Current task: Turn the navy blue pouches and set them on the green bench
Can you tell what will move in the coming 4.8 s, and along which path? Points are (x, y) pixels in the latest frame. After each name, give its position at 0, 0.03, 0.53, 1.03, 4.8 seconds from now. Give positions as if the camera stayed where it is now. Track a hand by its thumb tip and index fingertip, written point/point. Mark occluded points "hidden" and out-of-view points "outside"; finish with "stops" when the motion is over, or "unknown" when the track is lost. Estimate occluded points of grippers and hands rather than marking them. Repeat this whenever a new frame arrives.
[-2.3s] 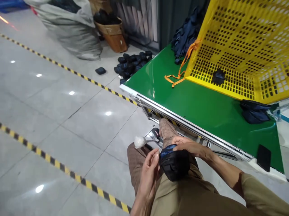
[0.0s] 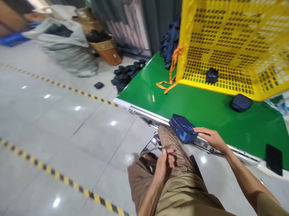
navy blue pouch: (183, 128) (180, 134) (153, 159) (150, 163) (91, 215)
left hand: (165, 147)/(172, 152) (162, 146)/(171, 151) (165, 157)/(167, 163) (163, 159)/(167, 165) (110, 173)/(127, 166)
right hand: (197, 134)/(193, 132) (195, 137)/(191, 135) (170, 146)/(172, 150) (167, 154)/(174, 160) (131, 145)/(144, 148)

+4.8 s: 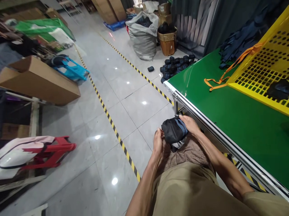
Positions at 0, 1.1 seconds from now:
navy blue pouch: (174, 131) (189, 155)
left hand: (160, 126)/(167, 130) (177, 143)/(178, 148)
right hand: (179, 115)/(183, 124) (197, 144)/(194, 147)

